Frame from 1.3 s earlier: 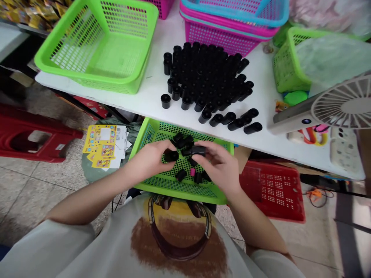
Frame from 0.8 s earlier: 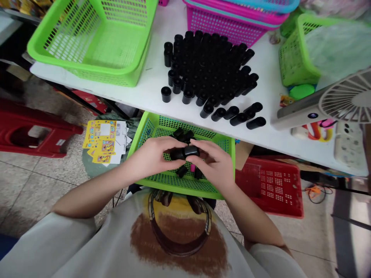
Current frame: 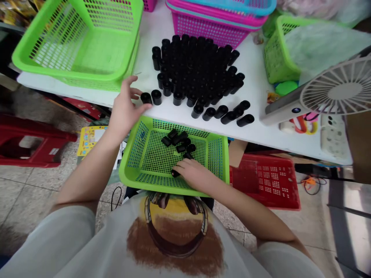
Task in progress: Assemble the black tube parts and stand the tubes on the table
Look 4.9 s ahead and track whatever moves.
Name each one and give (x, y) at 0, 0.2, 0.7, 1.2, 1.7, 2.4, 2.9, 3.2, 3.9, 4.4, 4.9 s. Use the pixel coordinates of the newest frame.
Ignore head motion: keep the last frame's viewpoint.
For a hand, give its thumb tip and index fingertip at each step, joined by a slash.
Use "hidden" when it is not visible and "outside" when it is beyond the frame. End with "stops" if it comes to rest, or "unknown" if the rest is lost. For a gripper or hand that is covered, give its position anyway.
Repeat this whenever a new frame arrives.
black part with pink tip: hidden (191, 151) (178, 155) outside hidden hidden hidden hidden hidden hidden hidden
black tube insert: hidden hidden hidden hidden hidden (202, 170) (210, 156) (219, 151) (191, 171) (195, 185) hidden
black tube body: hidden hidden hidden hidden hidden hidden hidden (183, 140) (176, 171) (180, 183) (180, 217)
left hand: (151, 107)/(137, 81) (162, 119)/(157, 101) (175, 167)/(183, 153) unknown
right hand: (179, 175)/(172, 172) (189, 159)/(185, 144) (197, 153)/(191, 143) (181, 167)/(173, 165) (200, 165)/(193, 161) (204, 172)/(197, 164) (210, 164)/(210, 151) (219, 158)/(224, 142) (190, 173)/(190, 168) (195, 192)/(195, 182) unknown

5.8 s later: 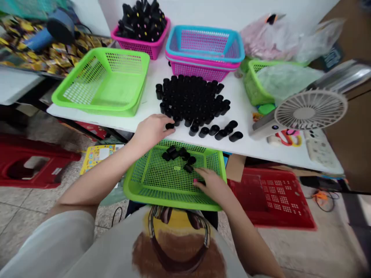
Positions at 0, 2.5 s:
green plastic basket with a few black parts: (176, 174) (342, 263)
left hand: (172, 130)/(173, 125) (233, 199)/(231, 162)
right hand: (197, 181)/(193, 169) outside

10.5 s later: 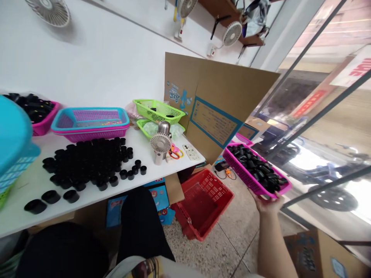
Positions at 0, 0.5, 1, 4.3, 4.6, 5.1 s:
pink basket full of black parts: (256, 170) (205, 198) (139, 232) (100, 246) (97, 242) (97, 242)

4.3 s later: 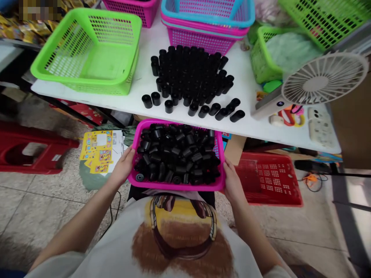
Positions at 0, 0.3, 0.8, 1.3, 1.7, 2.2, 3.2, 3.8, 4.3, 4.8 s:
black tube part: hidden hidden hidden (181, 141) (178, 143) (181, 147) (229, 116) stops
black tube insert: hidden hidden hidden hidden hidden hidden (158, 144) (165, 149) (165, 154) (172, 147)
left hand: (135, 149)/(136, 145) (150, 148)/(157, 141) (189, 156)/(190, 142) (193, 155)/(181, 144) (172, 144)/(175, 149) (177, 151)/(177, 152) (165, 149)/(165, 137) (171, 155)/(170, 147) (174, 159)/(173, 149) (181, 156)/(172, 146)
right hand: (223, 162)/(221, 156) (200, 160)/(192, 153) (198, 156)/(186, 143) (193, 154)/(191, 141) (182, 159)/(182, 145) (184, 161)/(184, 147) (209, 136)/(211, 125) (185, 158)/(183, 153) (180, 173)/(175, 162) (190, 152)/(192, 143)

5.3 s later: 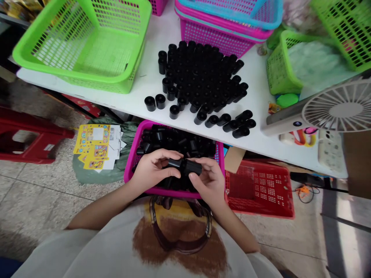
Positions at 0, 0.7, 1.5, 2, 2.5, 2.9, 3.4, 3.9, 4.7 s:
black tube body: (150, 103) (150, 103) (151, 103) (160, 62) (158, 80) stops
black tube part: (241, 132) (241, 132) (248, 127) hidden hidden hidden hidden hidden hidden
black tube part: hidden hidden hidden hidden hidden hidden hidden (163, 142) (150, 152)
black tube part: hidden hidden hidden hidden hidden hidden hidden (202, 170) (202, 162)
left hand: (183, 177)/(177, 161) (187, 187)/(200, 162) (168, 125)/(152, 81) (189, 124)/(176, 74) (175, 138)/(178, 134) (177, 164)/(177, 148) (173, 163)/(175, 152) (173, 148)/(163, 140) (161, 161)/(150, 147)
right hand: (191, 174)/(196, 163) (187, 169)/(186, 159) (218, 138)/(257, 111) (196, 118)/(223, 90) (203, 145)/(202, 135) (188, 161)/(184, 156) (189, 165)/(187, 158) (194, 171)/(194, 163) (194, 157)/(188, 154)

